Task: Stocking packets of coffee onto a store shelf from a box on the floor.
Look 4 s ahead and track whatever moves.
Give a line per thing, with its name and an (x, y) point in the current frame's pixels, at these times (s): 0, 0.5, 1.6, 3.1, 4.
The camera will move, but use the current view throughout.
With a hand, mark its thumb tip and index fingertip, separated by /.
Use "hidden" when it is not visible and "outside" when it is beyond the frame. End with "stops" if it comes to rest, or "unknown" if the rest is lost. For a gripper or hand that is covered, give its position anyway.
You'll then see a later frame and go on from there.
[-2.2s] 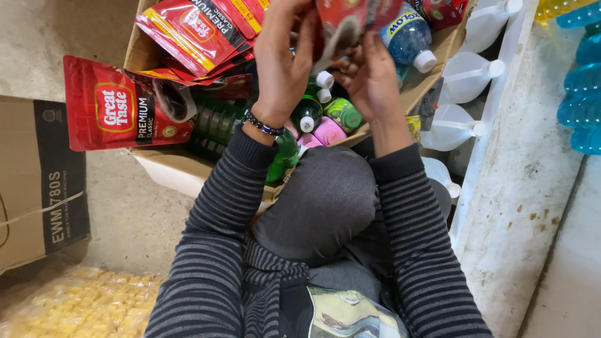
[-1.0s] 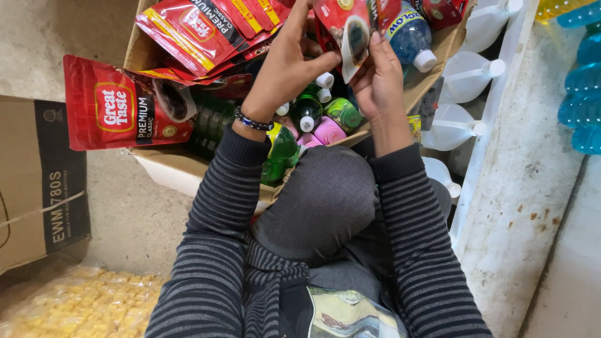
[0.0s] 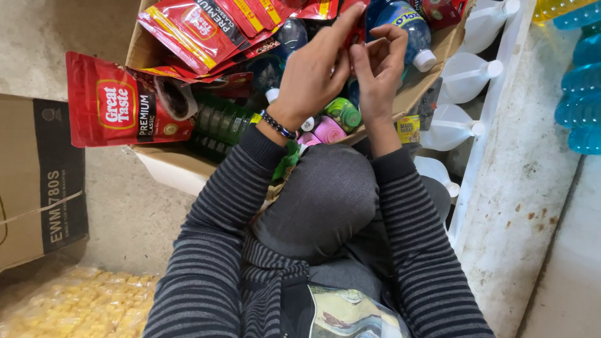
red Great Taste coffee pouch: (353, 23) (355, 26) (353, 25) (389, 34) (575, 112)
left hand: (347, 52)/(353, 6) (350, 61)/(366, 15) (347, 52)/(344, 38) (351, 71)/(352, 29) (498, 117)/(497, 100)
right hand: (360, 47)/(373, 36) (360, 46)/(379, 30) (358, 42)/(380, 23) (410, 48)/(398, 29) (550, 158)/(563, 139)

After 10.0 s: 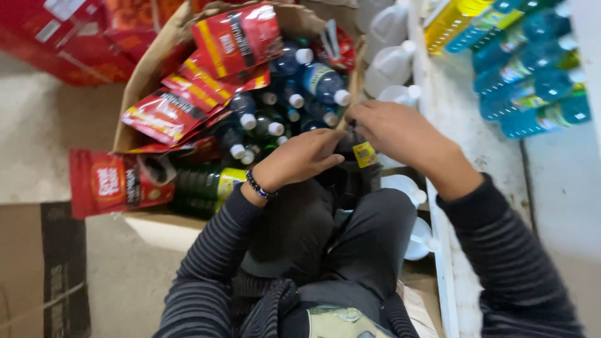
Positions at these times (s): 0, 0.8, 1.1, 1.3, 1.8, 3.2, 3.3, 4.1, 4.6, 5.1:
red Great Taste coffee pouch: (199, 149) (199, 149) (200, 151) (216, 150) (253, 101) (240, 92) (240, 93) (237, 101) stops
left hand: (340, 164)/(346, 135) (189, 163)/(166, 154) (189, 162)/(182, 163) (203, 152)/(201, 147) (215, 73)/(213, 74) (213, 82)/(217, 75) (205, 81)/(213, 76) (195, 82)/(210, 88) (205, 80)/(204, 74) (195, 78)/(202, 88)
right hand: (360, 130)/(349, 118) (249, 145)/(240, 134) (244, 152)/(226, 135) (260, 142)/(244, 126) (273, 107)/(266, 103) (286, 87)/(290, 83) (284, 87)/(289, 82) (275, 96)/(271, 85) (271, 97)/(278, 100) (276, 93)/(282, 100)

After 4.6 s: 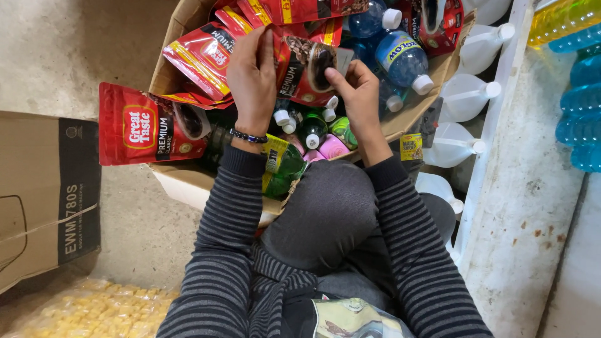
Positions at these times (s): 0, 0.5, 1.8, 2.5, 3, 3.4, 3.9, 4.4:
red Great Taste coffee pouch: (299, 70) (294, 68) (323, 88) (312, 85) (315, 80) (317, 79) (326, 63) (370, 55)
left hand: (266, 36)/(265, 27) (255, 30)/(259, 43) (321, 70)/(323, 51) (306, 57)/(312, 56) (308, 64)/(312, 62) (310, 64)/(312, 61) (312, 81)/(302, 53) (343, 81)/(336, 32)
right hand: (331, 70)/(337, 75) (338, 68)/(342, 77) (355, 64)/(351, 61) (327, 80)/(323, 71) (339, 71)/(322, 76) (335, 75)/(324, 76) (350, 76)/(353, 63) (400, 83)/(412, 63)

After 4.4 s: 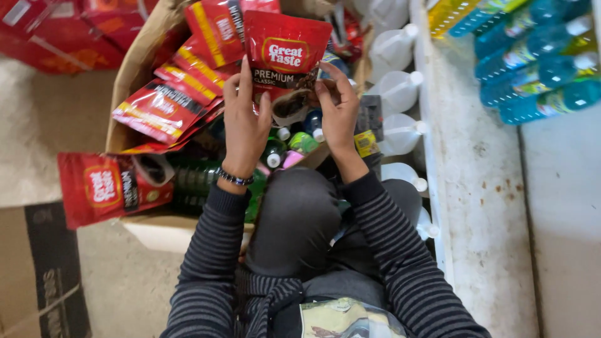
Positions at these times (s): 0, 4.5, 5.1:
left hand: (266, 96)/(243, 57) (537, 173)/(578, 140) (253, 153)/(246, 137)
right hand: (319, 84)/(322, 65) outside (265, 139)/(258, 134)

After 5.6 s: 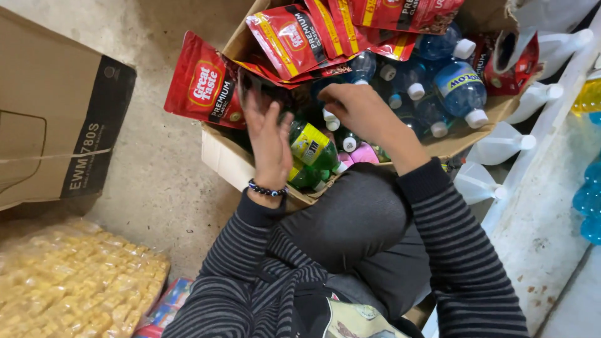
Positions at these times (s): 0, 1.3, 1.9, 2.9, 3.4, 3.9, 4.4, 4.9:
red Great Taste coffee pouch: hidden (398, 56) (410, 40) (419, 36) (420, 40) (433, 46) (434, 53) (442, 69)
left hand: (276, 105)/(256, 86) (387, 58)/(393, 58) (393, 57)/(399, 51) (406, 80)/(408, 59) (405, 80)/(403, 58) (394, 69)/(398, 54) (399, 80)/(398, 58) (403, 91)/(403, 75)
right hand: (327, 105)/(322, 93) (437, 76)/(435, 64) (402, 89)/(428, 65) (430, 81)/(422, 75) (429, 82)/(426, 81) (438, 83)/(441, 71) (426, 85)/(430, 75) (434, 82)/(431, 74)

